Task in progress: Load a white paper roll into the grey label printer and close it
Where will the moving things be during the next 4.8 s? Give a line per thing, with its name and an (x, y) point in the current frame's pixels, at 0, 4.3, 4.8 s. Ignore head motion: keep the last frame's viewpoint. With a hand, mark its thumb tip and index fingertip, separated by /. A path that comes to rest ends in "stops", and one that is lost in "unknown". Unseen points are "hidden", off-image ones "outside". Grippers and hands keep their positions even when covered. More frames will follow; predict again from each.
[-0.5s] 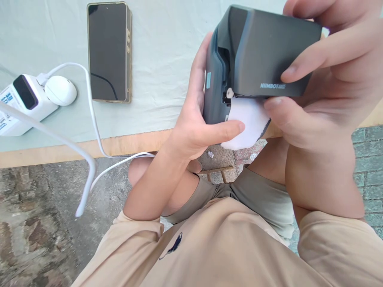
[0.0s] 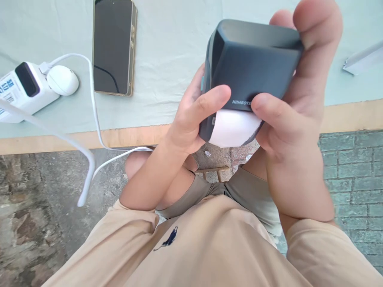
grey label printer: (248, 80) (239, 88) (243, 87)
thick white paper roll: (235, 126) hidden (299, 66)
thin white paper roll with wide black core: hidden (247, 82) (244, 97)
left hand: (230, 80)/(233, 65) (229, 79)/(236, 76) (238, 95)/(231, 75)
right hand: (258, 100)/(301, 6) (286, 73)/(270, 70) unknown

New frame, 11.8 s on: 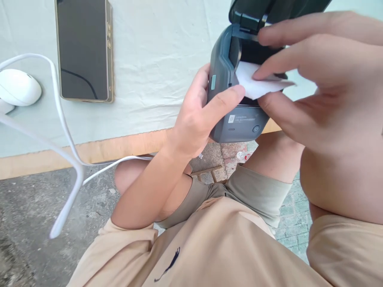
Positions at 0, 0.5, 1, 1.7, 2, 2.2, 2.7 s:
grey label printer: (242, 84) (246, 83) (250, 71) (259, 78) (262, 79) (261, 80) (260, 83)
thick white paper roll: (256, 80) (250, 91) (250, 98) (254, 123) (248, 132) stops
left hand: (236, 77)/(244, 69) (257, 98)/(231, 68) (261, 109)/(238, 69) (254, 120)/(247, 64) (270, 79)/(247, 63) (267, 87)/(251, 68) (267, 84)/(251, 72)

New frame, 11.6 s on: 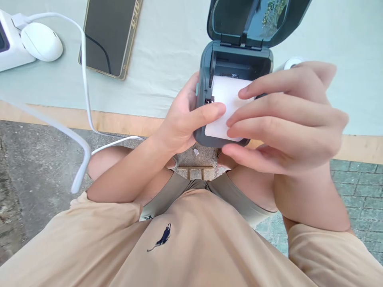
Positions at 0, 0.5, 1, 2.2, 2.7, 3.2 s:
grey label printer: (232, 89) (239, 88) (239, 101) (216, 87) (215, 83) (218, 86)
thin white paper roll with wide black core: (230, 100) (235, 106) (219, 148) (212, 118) (208, 113) (220, 89)
left hand: (227, 92)/(226, 78) (220, 125)/(222, 75) (242, 118)/(234, 73) unknown

